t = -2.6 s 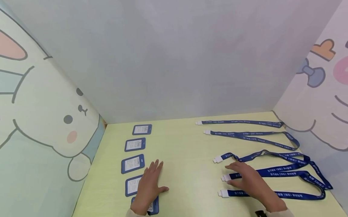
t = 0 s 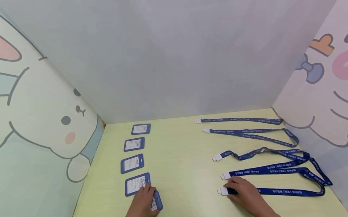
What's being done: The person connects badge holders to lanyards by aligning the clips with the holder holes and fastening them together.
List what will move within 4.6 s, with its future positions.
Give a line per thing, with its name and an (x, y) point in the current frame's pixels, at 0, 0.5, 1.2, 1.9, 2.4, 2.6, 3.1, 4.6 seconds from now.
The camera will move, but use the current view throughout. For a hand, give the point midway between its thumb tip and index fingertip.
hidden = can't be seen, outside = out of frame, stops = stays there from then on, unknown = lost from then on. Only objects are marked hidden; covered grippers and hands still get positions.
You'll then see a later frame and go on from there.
blue badge holder: (148, 203) (150, 202) (151, 200) (158, 194) (164, 190) (167, 189) (174, 187) (179, 185)
blue lanyard with white clip: (284, 192) (284, 192) (284, 192) (281, 193) (277, 192) (274, 191) (266, 187) (258, 184)
left hand: (158, 206) (155, 206) (155, 203) (163, 193) (169, 189) (173, 189) (179, 187) (186, 186)
right hand: (227, 197) (227, 196) (226, 197) (223, 193) (220, 191) (218, 188) (209, 185) (199, 182)

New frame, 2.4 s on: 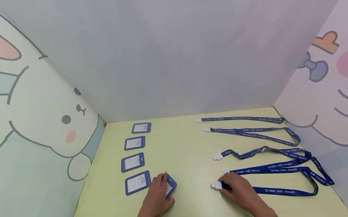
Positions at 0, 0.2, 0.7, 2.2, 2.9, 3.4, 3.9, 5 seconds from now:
blue badge holder: (164, 190) (167, 189) (174, 187) (180, 184) (182, 184) stops
blue lanyard with white clip: (278, 192) (275, 190) (267, 187) (258, 184) stops
left hand: (169, 188) (173, 188) (179, 186) (187, 185) (189, 186) (190, 187) (191, 188) (193, 187)
right hand: (221, 190) (218, 188) (210, 184) (199, 181) (198, 183) (197, 184) stops

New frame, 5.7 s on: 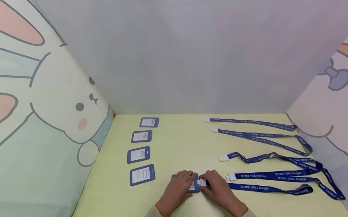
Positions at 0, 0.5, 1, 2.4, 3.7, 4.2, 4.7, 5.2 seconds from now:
blue badge holder: (142, 175) (142, 175) (142, 175) (142, 175) (146, 176) (149, 175) (155, 174) (167, 173)
left hand: (195, 188) (195, 191) (195, 190) (151, 176) (148, 179) (152, 178) (159, 176) (172, 175)
right hand: (200, 187) (200, 187) (202, 188) (229, 180) (232, 182) (231, 182) (230, 182) (227, 178)

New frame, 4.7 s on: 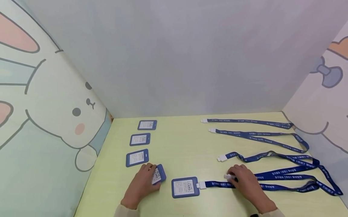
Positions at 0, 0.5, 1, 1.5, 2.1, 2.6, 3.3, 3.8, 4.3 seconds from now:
blue badge holder: (154, 176) (166, 175) (177, 174) (182, 174) (185, 174) stops
blue lanyard with white clip: (287, 174) (285, 174) (275, 174) (267, 174) (264, 174) stops
left hand: (158, 179) (171, 177) (183, 177) (189, 178) (192, 177) (193, 176) (193, 177) (194, 178) (196, 179)
right hand: (229, 182) (226, 178) (216, 175) (206, 175) (203, 175) stops

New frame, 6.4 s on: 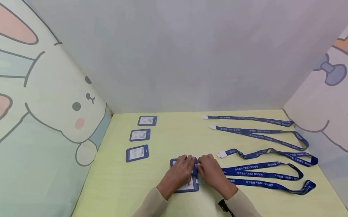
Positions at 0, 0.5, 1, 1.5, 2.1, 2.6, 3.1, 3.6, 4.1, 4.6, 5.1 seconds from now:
left hand: (194, 167) (192, 166) (192, 166) (192, 164) (191, 165) (190, 165) (176, 156) (157, 153) (142, 153) (139, 153) (140, 154)
right hand: (197, 168) (196, 167) (196, 165) (196, 164) (195, 164) (197, 163) (214, 156) (221, 155) (224, 154) (222, 155) (222, 157)

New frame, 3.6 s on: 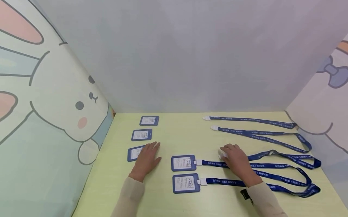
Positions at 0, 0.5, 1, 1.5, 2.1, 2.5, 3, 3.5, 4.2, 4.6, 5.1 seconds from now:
blue badge holder: (138, 153) (139, 153) (139, 152) (140, 153) (142, 153) (148, 151) (160, 151) (171, 152) (182, 154) (186, 156) (188, 157)
blue lanyard with white clip: (272, 153) (273, 153) (273, 152) (273, 152) (272, 152) (272, 152) (271, 153) (265, 156) (257, 157) (253, 157) (251, 157)
left hand: (159, 153) (144, 153) (141, 153) (141, 154) (143, 155) (149, 152) (162, 153) (173, 153) (187, 157) (190, 158) (193, 159)
right hand: (223, 156) (225, 155) (224, 156) (223, 158) (224, 159) (223, 160) (221, 158) (215, 156) (208, 156) (204, 157) (202, 159)

